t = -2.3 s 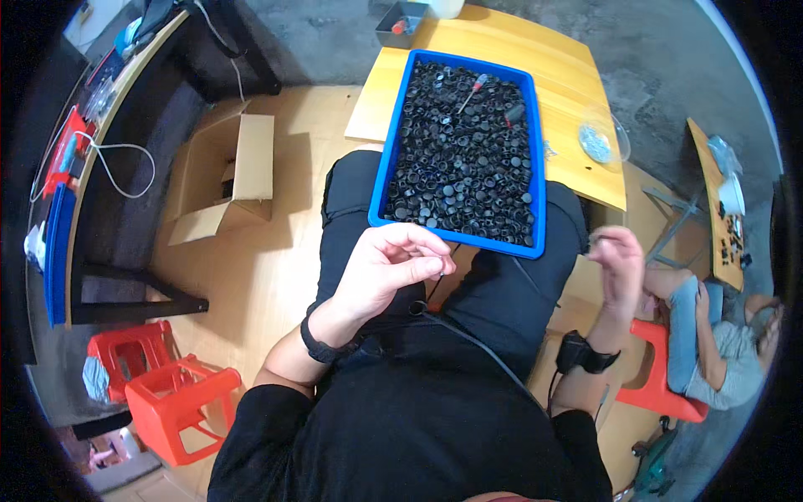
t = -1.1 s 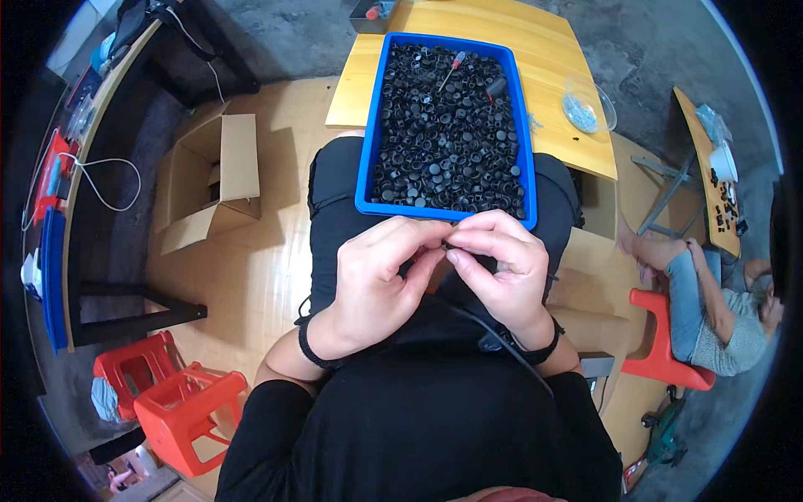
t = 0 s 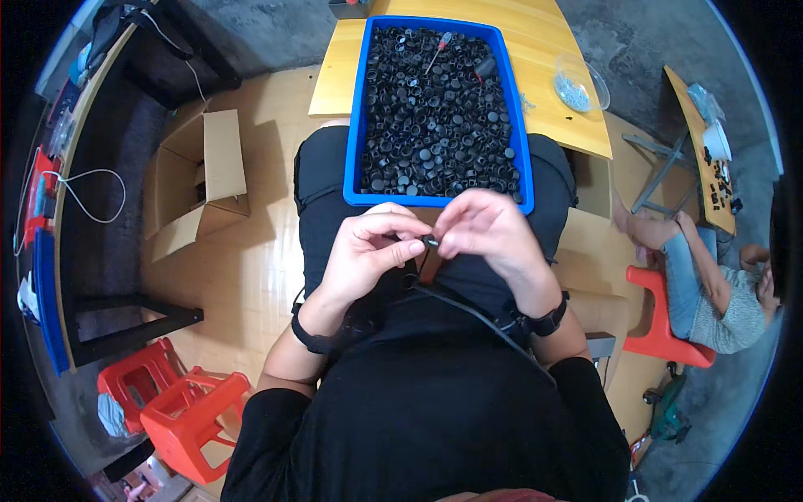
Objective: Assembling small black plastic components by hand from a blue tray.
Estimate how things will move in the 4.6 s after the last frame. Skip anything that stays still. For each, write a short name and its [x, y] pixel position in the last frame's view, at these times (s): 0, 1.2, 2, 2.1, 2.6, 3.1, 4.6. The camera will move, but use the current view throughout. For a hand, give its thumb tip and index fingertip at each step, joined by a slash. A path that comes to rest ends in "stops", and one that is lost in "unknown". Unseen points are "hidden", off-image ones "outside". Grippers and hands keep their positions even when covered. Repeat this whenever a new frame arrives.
black plastic plunger: [425, 240] [447, 239] [454, 252] [453, 251] [455, 251] [457, 252] hidden
left hand: [422, 247]/[428, 232] [435, 246]/[446, 222] [449, 272]/[445, 245] [448, 270]/[444, 243] unknown
right hand: [447, 239]/[446, 222] [467, 249]/[461, 224] [468, 261]/[464, 227] [467, 260]/[463, 228] [468, 260]/[463, 228] [465, 261]/[461, 232] [552, 126]/[552, 121]

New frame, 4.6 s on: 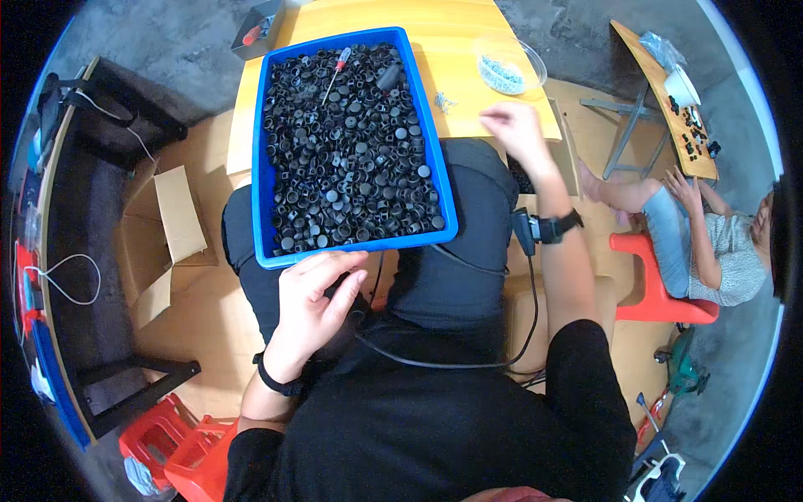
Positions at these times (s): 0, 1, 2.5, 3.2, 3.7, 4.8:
black plastic plunger: hidden hidden hidden [336, 239] [337, 256] [300, 262]
tiny metal spring: hidden hidden hidden [346, 231] [342, 252] [308, 261]
left hand: [366, 273]/[364, 260] [363, 264]/[364, 249] [326, 205]/[325, 193] [343, 252]/[338, 229] [339, 271]/[333, 248] [300, 275]/[295, 256]
right hand: [484, 120]/[484, 114] [479, 108]/[485, 107] [454, 191]/[460, 184] [352, 229]/[354, 219] [346, 257]/[349, 250] [360, 194]/[360, 177]

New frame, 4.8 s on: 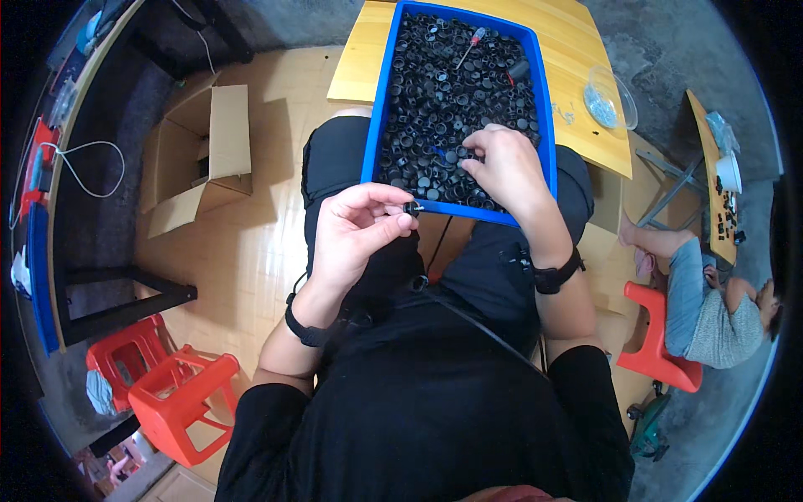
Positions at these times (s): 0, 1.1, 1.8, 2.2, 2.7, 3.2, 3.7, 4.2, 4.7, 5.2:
black plastic plunger: [412, 207] [409, 170] [433, 186] [453, 190] [459, 207] [458, 218] [470, 233] [468, 228] [468, 232] [471, 245]
tiny metal spring: [420, 208] [413, 167] [438, 185] [459, 190] [464, 204] [469, 218] hidden hidden hidden hidden
round black plastic cap: hidden [493, 143] [490, 167] [472, 187] [469, 201] [475, 204] [481, 228] [477, 226] [476, 229] [478, 241]
left hand: [407, 220]/[408, 199] [398, 179]/[402, 162] [421, 192]/[427, 173] [442, 198]/[451, 177] [452, 222]/[455, 193] [454, 232]/[459, 205] [462, 246]/[461, 225] [460, 246]/[457, 222] [458, 251]/[457, 227] [463, 257]/[456, 237]
right hand: [468, 163]/[471, 147] [502, 162]/[502, 149] [492, 173]/[482, 155] [482, 194]/[478, 175] [475, 215]/[476, 186] [475, 223]/[477, 190] [485, 245]/[485, 208] [483, 240]/[482, 208] [482, 239]/[480, 215] [481, 249]/[479, 226]

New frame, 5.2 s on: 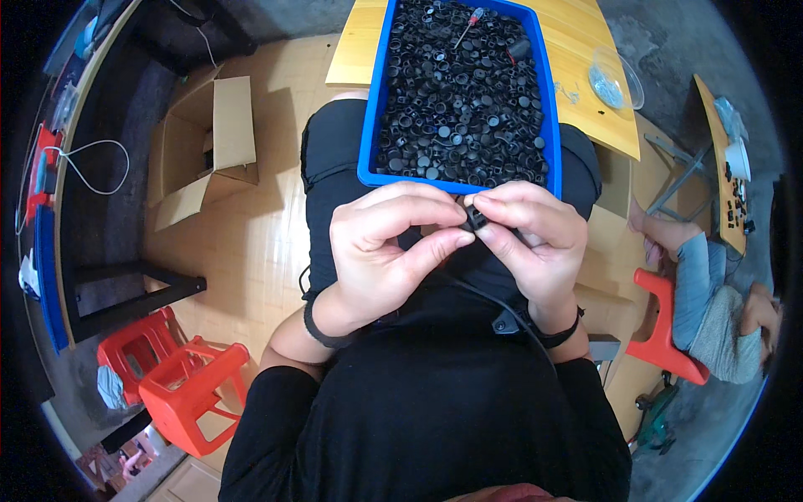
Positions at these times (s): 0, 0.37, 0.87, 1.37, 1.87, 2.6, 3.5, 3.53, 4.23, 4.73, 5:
black plastic plunger: [469, 222] [468, 250] hidden hidden hidden hidden hidden hidden hidden hidden hidden
round black plastic cap: [477, 218] [470, 236] [510, 211] hidden hidden hidden hidden hidden hidden hidden hidden
black plastic plunger: hidden hidden hidden hidden hidden hidden hidden hidden [502, 178] [476, 211] [457, 233]
tiny metal spring: hidden hidden hidden hidden hidden hidden hidden hidden [534, 200] [486, 226] [466, 238]
left hand: [462, 235]/[453, 214] [472, 266]/[475, 208] [494, 245]/[501, 198] [593, 384]/[635, 372] [581, 396]/[631, 370] [406, 128]/[418, 108] [451, 124]/[452, 118] [450, 124]/[450, 118] [495, 183]/[502, 156] [479, 226]/[481, 203] [451, 243]/[458, 221]
right hand: [481, 227]/[477, 202] [479, 246]/[473, 225] [532, 211]/[533, 191] [647, 156]/[652, 153] [579, 85]/[580, 82] [582, 85]/[578, 82] [578, 105]/[571, 100] [578, 104]/[572, 99] [542, 206]/[533, 155] [488, 218]/[486, 178] [468, 231]/[463, 206]

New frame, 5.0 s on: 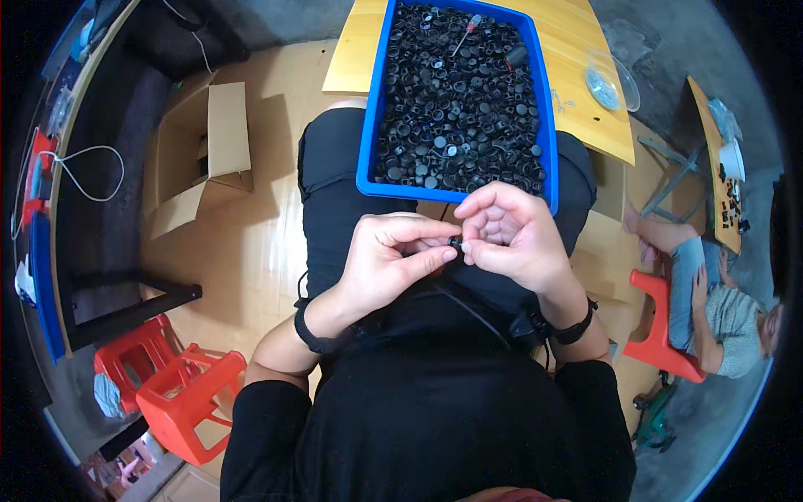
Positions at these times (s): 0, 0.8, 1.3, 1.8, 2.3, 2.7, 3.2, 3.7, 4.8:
black plastic plunger: [455, 242] [396, 214] [427, 236] [429, 246] [441, 263] [441, 259] [445, 269] [444, 278] [620, 201]
tiny metal spring: [464, 247] [405, 212] [422, 227] [442, 246] hidden hidden hidden hidden hidden
round black plastic cap: hidden hidden [443, 230] [461, 238] [456, 256] [452, 256] [452, 267] [444, 272] [614, 200]
left hand: [450, 253]/[457, 231] [391, 227]/[392, 203] [419, 250]/[424, 222] [425, 266]/[423, 232] [440, 282]/[426, 258] [440, 278]/[427, 254] [441, 287]/[435, 257] [451, 283]/[452, 243] [502, 233]/[509, 211]
right hand: [467, 241]/[462, 216] [457, 163]/[453, 145] [441, 245]/[443, 213] [466, 254]/[466, 218] [462, 266]/[459, 238] [459, 266]/[455, 241] [458, 266]/[448, 249] [465, 287]/[449, 259] [633, 190]/[618, 174]

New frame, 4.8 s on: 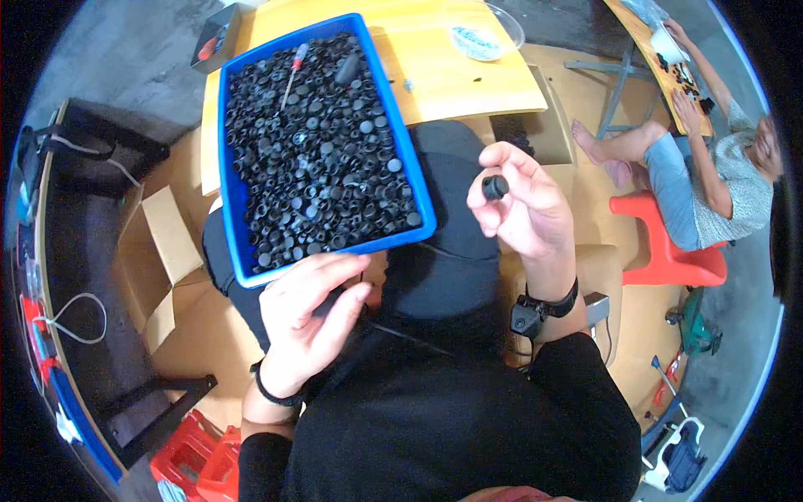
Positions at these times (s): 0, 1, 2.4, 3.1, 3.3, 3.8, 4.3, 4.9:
small red-handled screwdriver: [294, 74] [294, 74] [294, 74] [262, 85] hidden hidden hidden [300, 369]
black plastic plunger: [501, 186] [382, 289] hidden hidden hidden hidden hidden hidden
round black plastic cap: [492, 188] [382, 300] [254, 243] [220, 259] [228, 279] [267, 332] [283, 320] [276, 379]
left hand: [359, 287]/[357, 264] [380, 318]/[363, 279] [260, 248]/[260, 218] [207, 267]/[219, 237] [216, 286]/[227, 255] [256, 343]/[262, 312] [273, 334]/[274, 304] [290, 392]/[269, 364]
right hand: [516, 162]/[486, 154] [389, 273]/[356, 248] [322, 100]/[320, 92] [259, 76]/[248, 72] [272, 274]/[253, 261] [288, 353]/[271, 321] [294, 330]/[292, 315] [300, 383]/[326, 357]

